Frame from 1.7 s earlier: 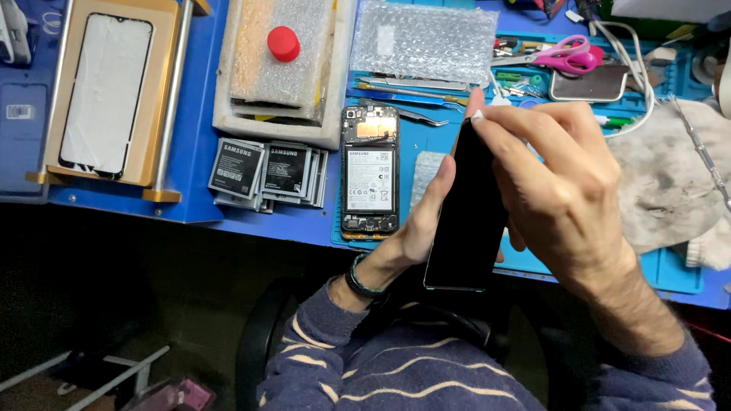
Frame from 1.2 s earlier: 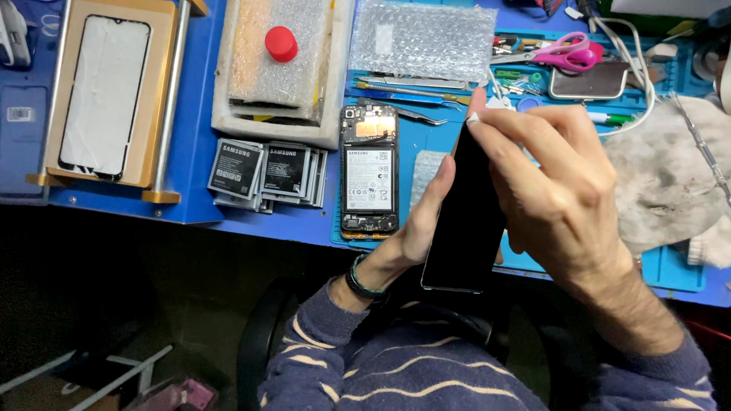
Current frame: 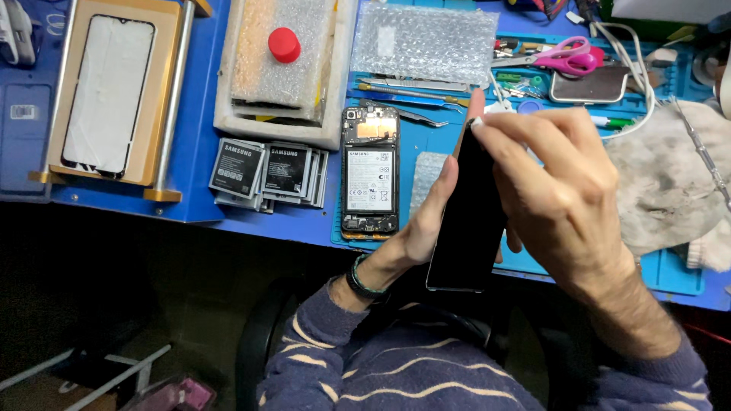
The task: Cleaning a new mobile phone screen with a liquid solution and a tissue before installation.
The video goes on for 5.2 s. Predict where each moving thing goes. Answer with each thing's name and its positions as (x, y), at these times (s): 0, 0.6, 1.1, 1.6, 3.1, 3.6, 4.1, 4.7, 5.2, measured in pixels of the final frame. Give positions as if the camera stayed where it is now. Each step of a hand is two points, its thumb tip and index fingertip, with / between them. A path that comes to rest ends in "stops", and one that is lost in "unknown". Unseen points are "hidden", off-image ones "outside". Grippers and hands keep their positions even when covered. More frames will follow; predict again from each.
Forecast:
black phone screen panel: (469, 205) (466, 204) (466, 206) (469, 206) (473, 223) stops
small white tissue: (477, 122) (470, 121) (469, 137) (474, 131) (474, 166) (489, 145) (486, 143) (488, 140) (486, 150)
left hand: (449, 159)/(493, 139) (448, 160)/(477, 113) (451, 160)/(492, 122) (451, 159)/(505, 164) (439, 180)/(498, 179) (467, 182)/(517, 156) (458, 184)/(499, 152) (462, 183)/(513, 161) (457, 178)/(489, 142)
right hand: (487, 152)/(473, 139) (483, 152)/(469, 138) (491, 143)/(477, 132) (484, 150)/(471, 134) (476, 176)/(464, 158) (493, 196)/(486, 172) (491, 177)/(484, 161) stops

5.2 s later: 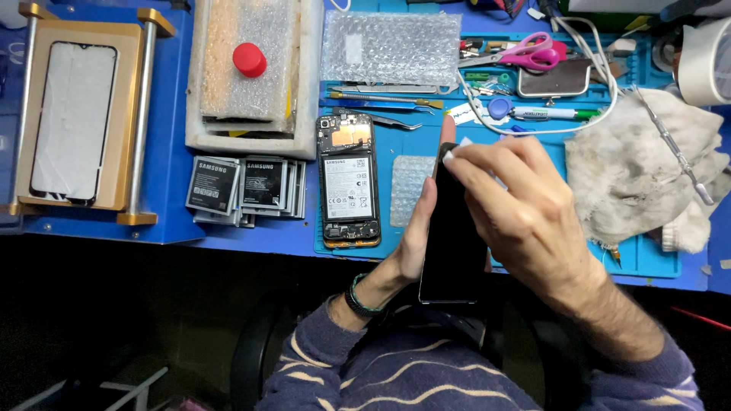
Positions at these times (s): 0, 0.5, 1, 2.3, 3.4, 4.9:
black phone screen panel: (456, 224) (458, 226) (458, 223) (459, 211) (454, 203) (440, 172)
small white tissue: (456, 151) (458, 156) (453, 143) (444, 166) (439, 154) (440, 166)
left hand: (432, 180)/(463, 142) (434, 183)/(473, 145) (427, 174)/(492, 153) (412, 160)/(496, 157) (407, 164)/(470, 132) (370, 149)/(451, 99)
right hand: (462, 175)/(451, 159) (466, 167)/(455, 155) (456, 200)/(446, 178) (454, 203)/(440, 185) (444, 193)/(431, 176) (453, 224)/(433, 205)

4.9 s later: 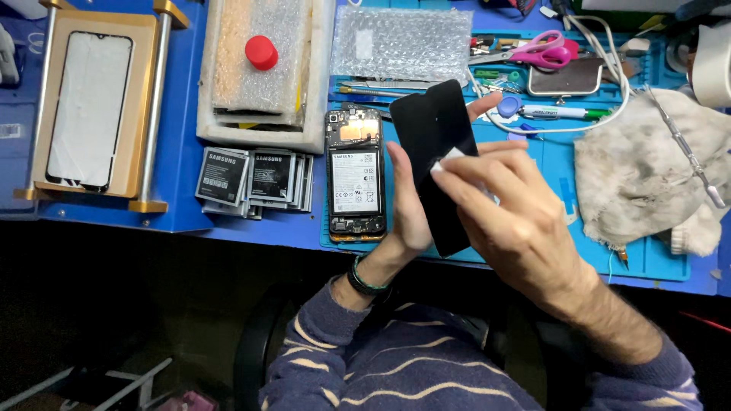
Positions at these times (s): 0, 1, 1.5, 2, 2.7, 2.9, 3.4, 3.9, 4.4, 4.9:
black phone screen panel: (447, 167) (434, 159) (435, 161) (434, 157) (424, 153) (424, 148) (442, 172) (427, 153) (411, 151) (405, 138)
small white tissue: (447, 161) (442, 173) (447, 178) (444, 178) (430, 191) (425, 178) (433, 109) (439, 143) (447, 190) (448, 195)
left hand: (378, 143)/(459, 94) (377, 159)/(461, 115) (383, 160)/(470, 141) (371, 160)/(441, 92) (363, 161)/(423, 84) (358, 159)/(430, 104) (396, 168)/(445, 124) (342, 141)/(446, 106) (343, 139)/(428, 90) (343, 141)/(428, 92)
right hand: (459, 218)/(439, 199) (456, 199)/(438, 189) (460, 192)/(443, 179) (450, 201)/(433, 191) (442, 213)/(424, 203) (443, 210)/(427, 202) (455, 154)/(432, 139) (458, 210)/(433, 196) (479, 209)/(445, 190) (473, 209)/(446, 191)

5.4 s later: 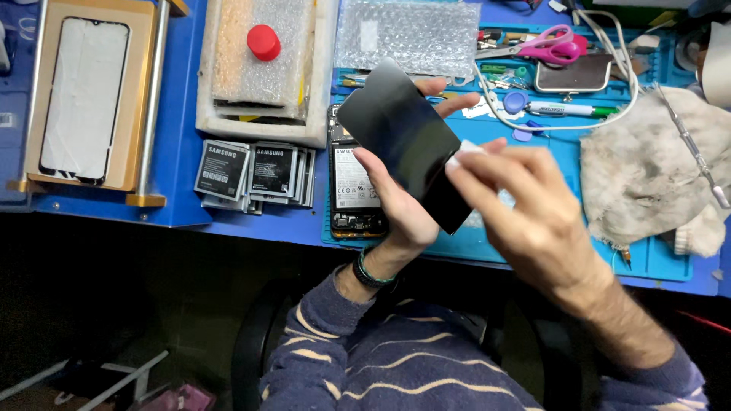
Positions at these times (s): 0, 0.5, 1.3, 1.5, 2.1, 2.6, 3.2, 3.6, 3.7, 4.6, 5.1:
black phone screen panel: (413, 146) (424, 157) (425, 156) (436, 165) (433, 166) (420, 162) (448, 151) (456, 167) (457, 163) (467, 174) (468, 174)
small white tissue: (465, 153) (449, 170) (460, 137) (467, 128) (454, 114) (548, 147) hidden hidden hidden hidden hidden
left hand: (362, 150)/(454, 99) (362, 166)/(448, 95) (361, 160)/(436, 75) (377, 176)/(458, 91) (386, 173)/(443, 128) (360, 127)/(435, 74) (396, 146)/(474, 98) (376, 121)/(473, 78) (390, 115)/(486, 83) stops
right hand: (469, 211)/(442, 187) (468, 192)/(448, 166) (478, 180)/(453, 159) (463, 152)/(445, 130) (452, 109)/(437, 86) (527, 179)/(519, 164) (506, 196)/(505, 182) (495, 187)/(492, 173) (490, 176)/(489, 176) (490, 180)/(491, 188) (488, 177)/(489, 186)

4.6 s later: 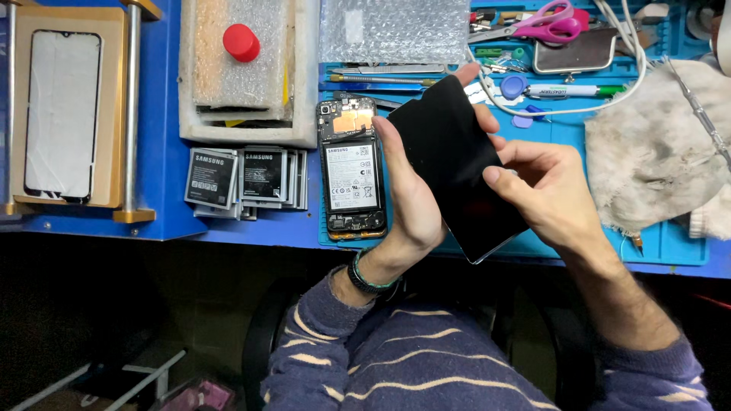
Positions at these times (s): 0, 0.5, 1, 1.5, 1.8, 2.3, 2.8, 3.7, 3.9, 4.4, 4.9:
black phone screen panel: (461, 167) (462, 167) (456, 162) (452, 158) (450, 157) (451, 155) (452, 154) (445, 144) (446, 144) (443, 145) (435, 141)
left hand: (381, 113)/(471, 73) (378, 113)/(471, 68) (361, 119)/(457, 62) (368, 126)/(468, 93) (363, 127)/(455, 69) (365, 128)/(456, 68) (368, 126)/(465, 95) (358, 111)/(447, 52) (356, 114)/(443, 53) (353, 114)/(442, 56) (346, 117)/(430, 56)
right hand: (486, 170)/(488, 178) (484, 167)/(486, 176) (471, 174)/(479, 146) (462, 175)/(478, 156) (459, 175)/(477, 156) (460, 175)/(476, 157) (459, 176)/(478, 154) (455, 223)/(446, 184) (448, 231)/(445, 182) (448, 227)/(440, 194) (447, 231)/(434, 191)

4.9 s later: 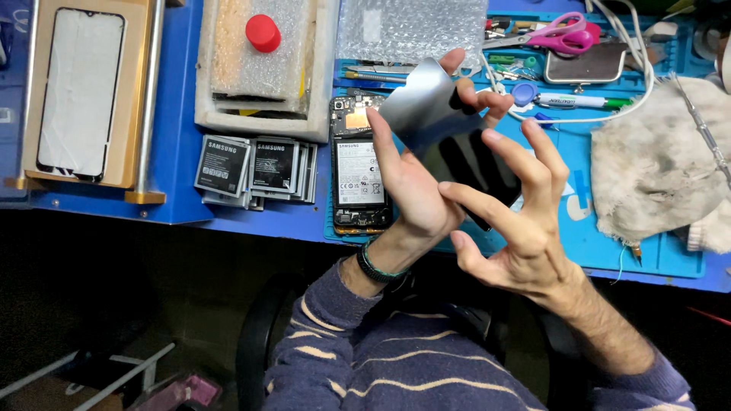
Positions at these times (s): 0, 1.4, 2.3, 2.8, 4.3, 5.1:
black phone screen panel: (453, 143) (436, 129) (441, 134) (442, 139) (442, 133) (420, 130)
left hand: (368, 113)/(455, 59) (350, 110)/(430, 47) (354, 116)/(424, 64) (354, 116)/(420, 53) (337, 145)/(387, 67) (304, 141)/(357, 49)
right hand: (459, 231)/(448, 191) (468, 212)/(461, 205) (466, 210)/(457, 207) (517, 201)/(531, 191) (470, 192)/(470, 188) (532, 183)/(528, 193)

